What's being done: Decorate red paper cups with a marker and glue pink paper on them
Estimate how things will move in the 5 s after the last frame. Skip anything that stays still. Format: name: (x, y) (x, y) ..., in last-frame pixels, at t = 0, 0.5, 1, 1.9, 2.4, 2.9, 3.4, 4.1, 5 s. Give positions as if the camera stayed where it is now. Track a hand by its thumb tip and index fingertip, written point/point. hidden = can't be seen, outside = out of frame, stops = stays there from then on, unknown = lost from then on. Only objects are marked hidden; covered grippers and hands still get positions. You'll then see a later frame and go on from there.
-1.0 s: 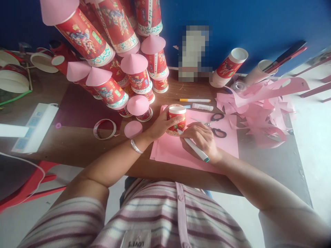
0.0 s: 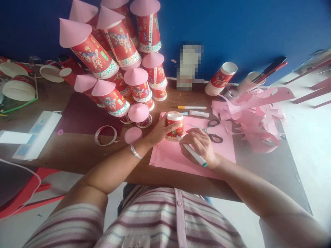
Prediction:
white marker with green end: (193, 153) (199, 156) (197, 154) (193, 141) (194, 145) (193, 148) (197, 147) (202, 149) (208, 151)
left hand: (180, 123)/(179, 116) (177, 119)/(177, 113) (177, 119)/(177, 113) (168, 115)/(171, 113) (168, 116)/(171, 115) (174, 123)/(179, 120) (173, 121)/(177, 117) (174, 122)/(174, 119) (170, 121)/(176, 118)
right hand: (184, 139)/(181, 146) (185, 143)/(183, 147) (183, 143)/(179, 143) (183, 135)/(182, 134) (186, 136)/(184, 137) (191, 138)/(184, 139) (190, 137)/(187, 138) (193, 138)/(187, 135) (194, 140)/(193, 140)

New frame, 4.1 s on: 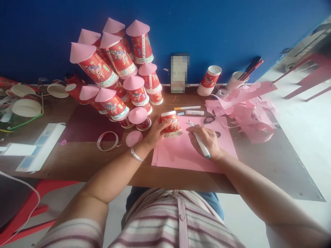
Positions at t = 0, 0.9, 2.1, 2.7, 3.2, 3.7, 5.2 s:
right hand: (190, 133)/(184, 130) (191, 134)/(190, 133) (185, 139)/(186, 142) stops

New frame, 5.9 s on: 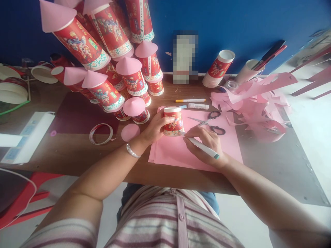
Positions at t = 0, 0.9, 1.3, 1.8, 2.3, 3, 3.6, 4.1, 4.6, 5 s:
red patterned paper cup: (173, 121) (170, 120) (169, 120) (167, 118) (170, 120) stops
white marker with green end: (201, 146) (205, 149) (204, 148) (196, 142) (200, 148) (197, 149) stops
left hand: (175, 118)/(175, 114) (175, 117)/(175, 112) (171, 113)/(172, 108) (171, 111)/(170, 109) (176, 114)/(172, 109) stops
right hand: (186, 136)/(187, 140) (188, 138)/(189, 142) (189, 138)/(187, 141) (181, 134)/(180, 134) (183, 137)/(181, 139) stops

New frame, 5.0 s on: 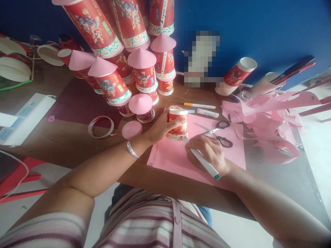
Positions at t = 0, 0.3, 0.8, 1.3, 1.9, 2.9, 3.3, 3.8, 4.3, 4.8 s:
white marker with green end: (203, 161) (203, 159) (202, 163) (201, 162) (201, 167) (195, 147) (197, 159) (196, 164) stops
left hand: (187, 120)/(182, 113) (187, 119)/(181, 113) (187, 120)/(182, 113) (188, 120)/(182, 114) (188, 121)/(182, 114) (178, 119)/(181, 107) (180, 115)/(180, 107) (182, 117)/(180, 109) (184, 119)/(180, 111) (185, 120)/(180, 111)
right hand: (189, 144)/(187, 149) (190, 142)/(187, 147) (189, 146)/(186, 151) (189, 145)/(186, 149) (188, 150)/(184, 154) (193, 138)/(184, 137) (185, 152)/(181, 144) (185, 151)/(182, 150) (185, 147)/(183, 149) (185, 147)/(183, 149)

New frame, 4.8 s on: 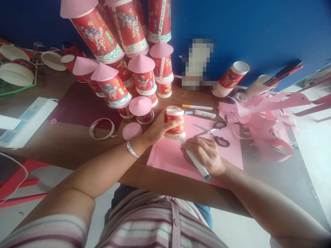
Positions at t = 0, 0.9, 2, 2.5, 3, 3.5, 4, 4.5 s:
red patterned paper cup: (175, 124) (174, 121) (178, 120) (182, 116) (182, 116) (181, 117) (179, 120) (175, 116)
white marker with green end: (195, 161) (202, 143) (196, 139) (199, 133) (201, 136) (201, 134) (197, 136) (200, 133)
left hand: (183, 120)/(179, 112) (175, 115)/(178, 109) (180, 116)/(182, 108) (184, 129)/(190, 110) (188, 131)/(187, 110) (183, 126)/(185, 115) (177, 115)/(184, 113) (181, 120)/(178, 108)
right hand: (184, 146)/(181, 148) (194, 140)/(185, 138) (186, 133)/(189, 137) (193, 128)/(193, 133) (192, 130)/(192, 133) (195, 128)/(193, 132) (192, 131)/(190, 136) (196, 129)/(191, 131)

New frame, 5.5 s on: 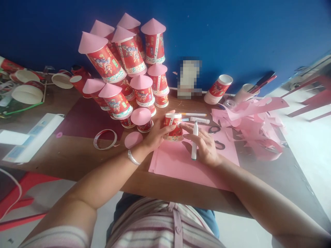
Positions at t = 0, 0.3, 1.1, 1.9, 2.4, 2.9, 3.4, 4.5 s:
white marker with green end: (195, 141) (195, 141) (194, 141) (196, 145) (212, 138) (212, 145) (197, 147) (203, 144)
left hand: (176, 124)/(177, 115) (172, 123)/(180, 119) (169, 122)/(177, 119) (181, 129)/(183, 123) (175, 125)/(179, 120) (185, 133)/(181, 123) (189, 136)/(182, 125) (182, 134)/(183, 125)
right hand: (185, 141)/(181, 138) (184, 142)/(182, 137) (183, 143)/(181, 136) (186, 144)/(181, 137) (199, 132)/(194, 124) (195, 134)/(196, 135) (189, 137)/(185, 138) (193, 134)/(189, 134)

